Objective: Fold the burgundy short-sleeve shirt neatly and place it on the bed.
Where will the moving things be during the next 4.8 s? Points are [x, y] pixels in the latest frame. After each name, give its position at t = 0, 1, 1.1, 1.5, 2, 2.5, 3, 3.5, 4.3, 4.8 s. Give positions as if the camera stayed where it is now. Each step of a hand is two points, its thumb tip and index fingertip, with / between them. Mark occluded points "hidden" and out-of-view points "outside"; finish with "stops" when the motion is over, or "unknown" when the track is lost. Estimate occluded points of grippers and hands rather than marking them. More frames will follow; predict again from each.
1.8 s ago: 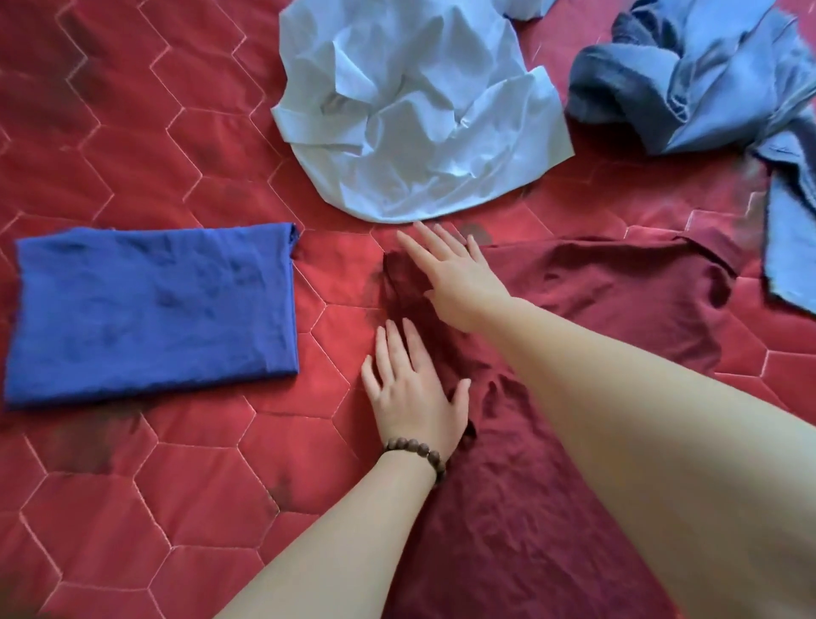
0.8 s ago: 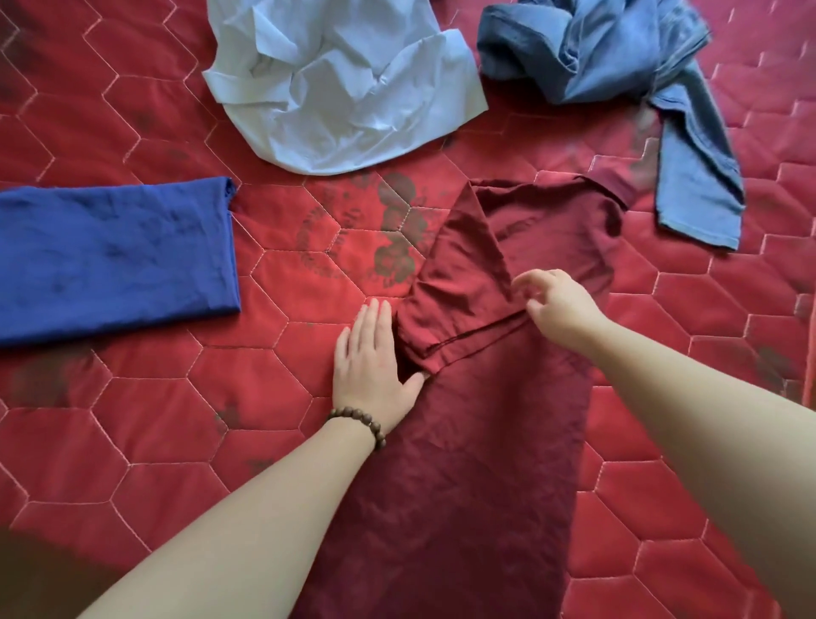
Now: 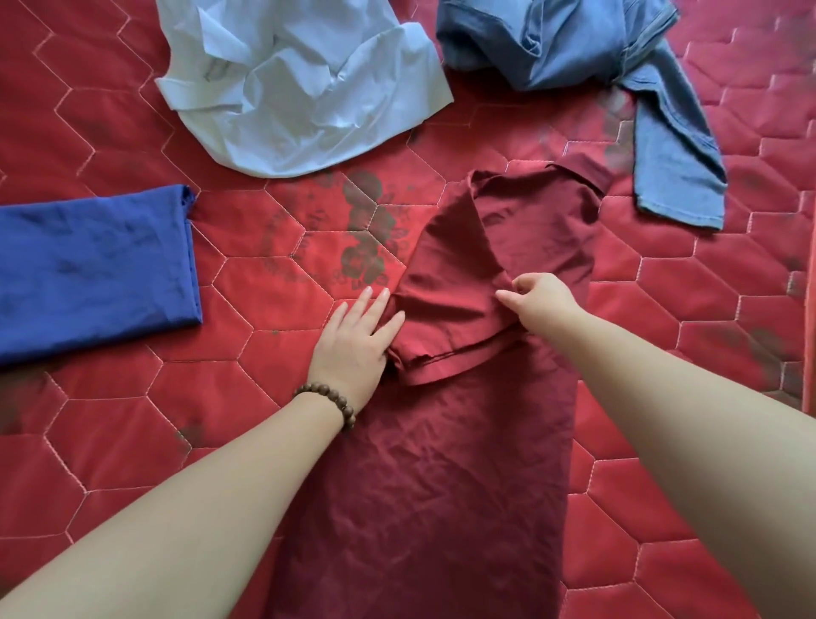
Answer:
burgundy short-sleeve shirt: [459, 396] [476, 374] [476, 376] [487, 377] [450, 392] [450, 392] [450, 392] [450, 392] [472, 353] [463, 365]
left hand: [371, 346]/[400, 307] [423, 312]/[420, 308] [412, 299]/[425, 283] [445, 342]/[443, 290] [447, 343]/[454, 287] [413, 469]/[415, 408] outside/[373, 559] [240, 605]/[309, 563] [364, 353]/[359, 400] [336, 464]/[324, 494]
right hand: [495, 294]/[504, 301] [475, 185]/[465, 163] [460, 203]/[449, 190] [418, 259]/[408, 229] [495, 348]/[509, 310] [450, 456]/[475, 414] outside/[461, 571] outside [560, 427]/[533, 437] [536, 529]/[528, 519]

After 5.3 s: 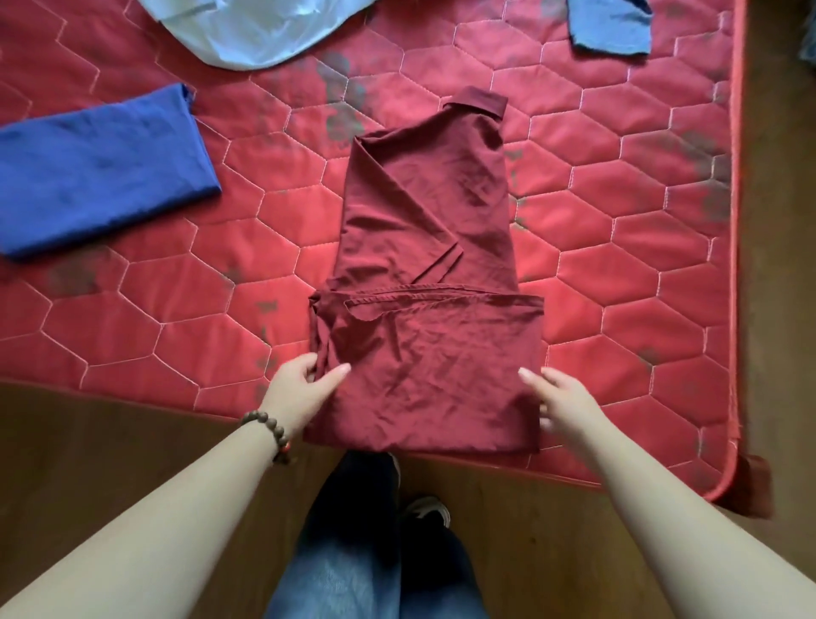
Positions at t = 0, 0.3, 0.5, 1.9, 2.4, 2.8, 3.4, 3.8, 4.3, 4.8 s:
burgundy short-sleeve shirt: [427, 294] [430, 293] [431, 289] [418, 218] [419, 204] [419, 204] [419, 204] [419, 204] [413, 187] [426, 234]
left hand: [347, 368]/[329, 385] [360, 319]/[349, 317] [343, 280]/[344, 292] [347, 112]/[342, 118] [391, 133]/[384, 110] [394, 185]/[381, 151] [369, 258]/[357, 223] [385, 312]/[386, 272] [486, 204]/[537, 193] [457, 197]/[459, 177]
right hand: [515, 373]/[514, 377] [513, 317]/[510, 315] [517, 295]/[512, 294] [492, 123]/[494, 121] [456, 136]/[459, 118] [454, 171]/[458, 139] [467, 247]/[476, 216] [437, 300]/[452, 264] [481, 259]/[527, 242] [517, 243]/[527, 247]

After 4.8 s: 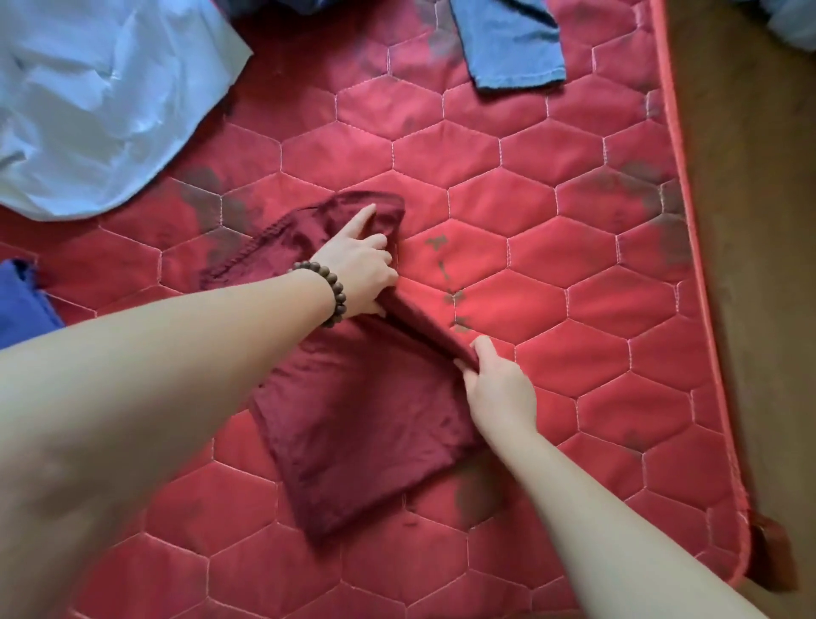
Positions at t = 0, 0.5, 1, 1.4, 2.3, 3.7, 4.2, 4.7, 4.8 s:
burgundy short-sleeve shirt: [357, 370] [453, 198] [462, 229] [421, 289] [350, 364] [351, 327] stops
left hand: [384, 311]/[381, 282] [393, 112]/[383, 82] [319, 268]/[331, 270] [270, 331]/[281, 326] [236, 335]/[225, 336] [289, 334]/[259, 294] [345, 419]/[323, 372] [238, 440]/[273, 385] [252, 449]/[298, 396]
right hand: [463, 355]/[477, 354] [614, 162]/[629, 148] [551, 333]/[545, 318] [478, 427]/[467, 403] [380, 306]/[383, 281] [340, 316]/[335, 270] [387, 398]/[375, 350] [499, 330]/[425, 322] [489, 352]/[422, 363]

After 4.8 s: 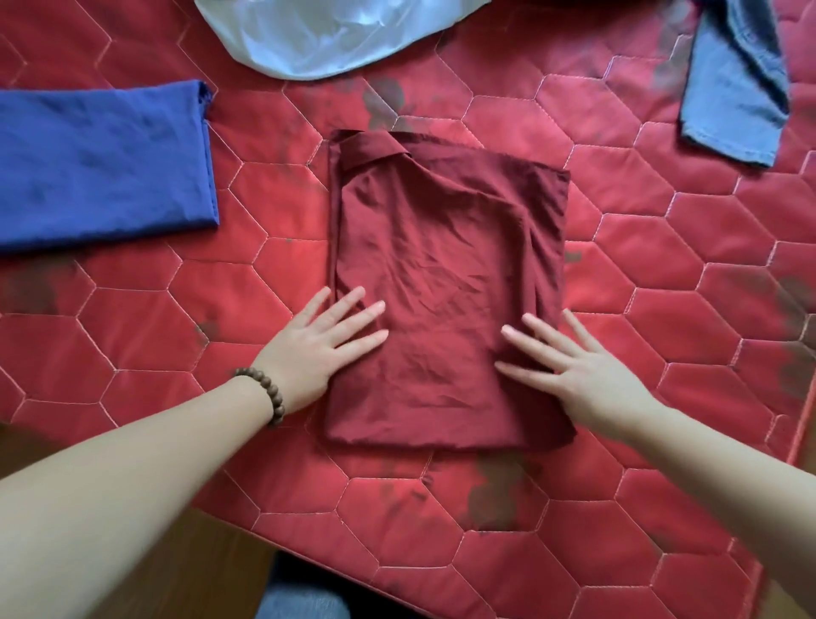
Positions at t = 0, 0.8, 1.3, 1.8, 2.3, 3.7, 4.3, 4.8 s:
burgundy short-sleeve shirt: [446, 294] [457, 227] [442, 229] [442, 232] [442, 232] [68, 155] [100, 170] [100, 170]
left hand: [322, 352]/[377, 328] [341, 199]/[344, 208] [356, 201]/[340, 181] [409, 236]/[407, 186] [392, 220]/[377, 172] outside [25, 153]/[30, 116] [76, 179]/[55, 126]
right hand: [573, 382]/[501, 359] [542, 235]/[540, 234] [537, 209]/[568, 187] [458, 232]/[471, 188] [501, 230]/[518, 191] [183, 137]/[171, 96] [59, 171]/[48, 132] [127, 152]/[133, 104]

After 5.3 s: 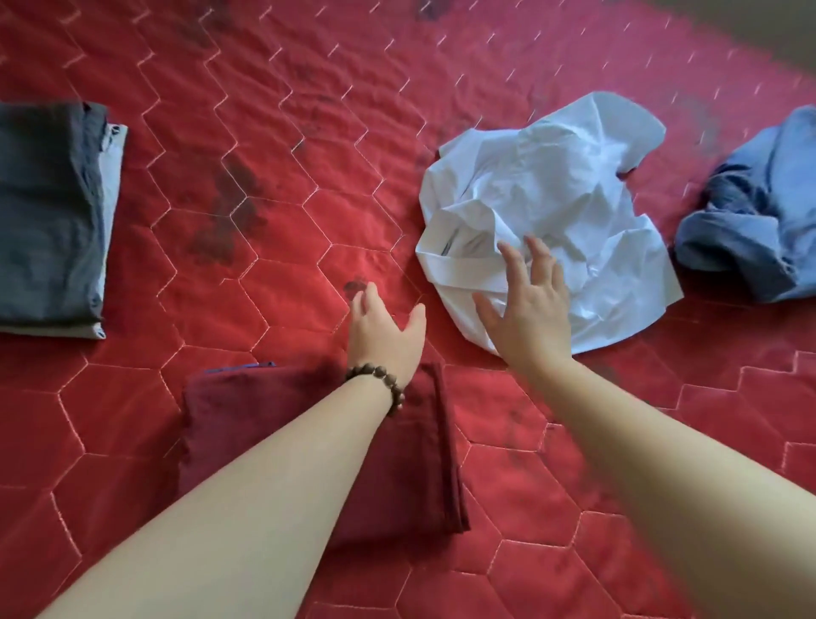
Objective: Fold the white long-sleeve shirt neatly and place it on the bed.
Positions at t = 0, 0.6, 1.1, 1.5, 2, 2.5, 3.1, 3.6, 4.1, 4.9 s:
white long-sleeve shirt: [551, 219] [542, 242] [674, 278] hidden hidden hidden hidden hidden hidden hidden
left hand: [418, 304]/[372, 283] [477, 295]/[473, 312] [807, 309]/outside unknown
right hand: [478, 294]/[501, 247] [527, 291]/[525, 284] outside unknown

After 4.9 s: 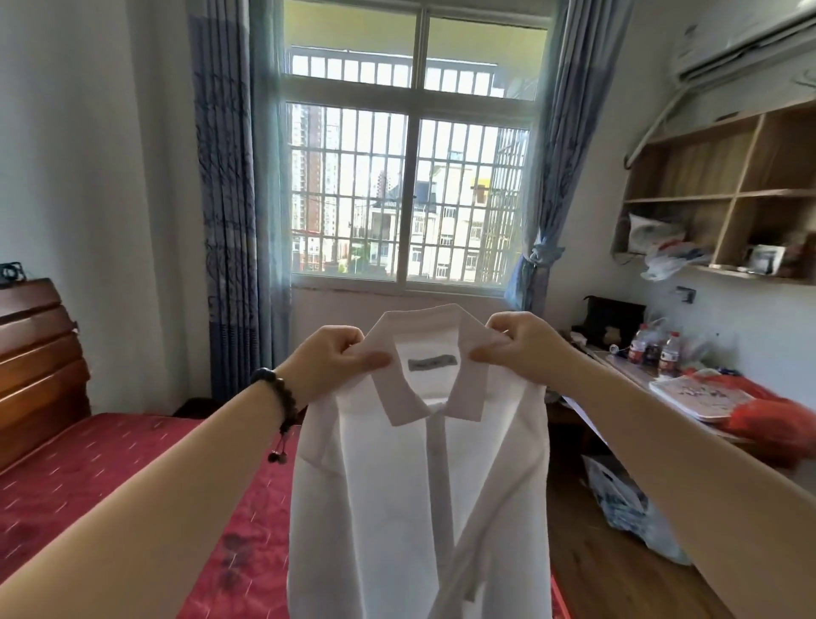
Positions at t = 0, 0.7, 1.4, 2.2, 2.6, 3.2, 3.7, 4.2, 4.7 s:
white long-sleeve shirt: [423, 472] [379, 485] [379, 487] [430, 480] [390, 520] [390, 511] [363, 510] [402, 529] outside
left hand: [389, 358]/[358, 368] [415, 335]/[401, 338] [393, 357]/[385, 340] [393, 400]/[386, 424] [379, 412]/[351, 427] [357, 430]/[336, 448] [338, 461]/[323, 467] [337, 604]/[321, 608] outside
right hand: [470, 354]/[483, 353] [412, 357]/[394, 344] [412, 335]/[416, 326] [457, 329]/[446, 322] [475, 352]/[453, 354] [424, 344]/[417, 308] [405, 354]/[415, 341] [409, 331]/[430, 314] [572, 426]/[588, 407]

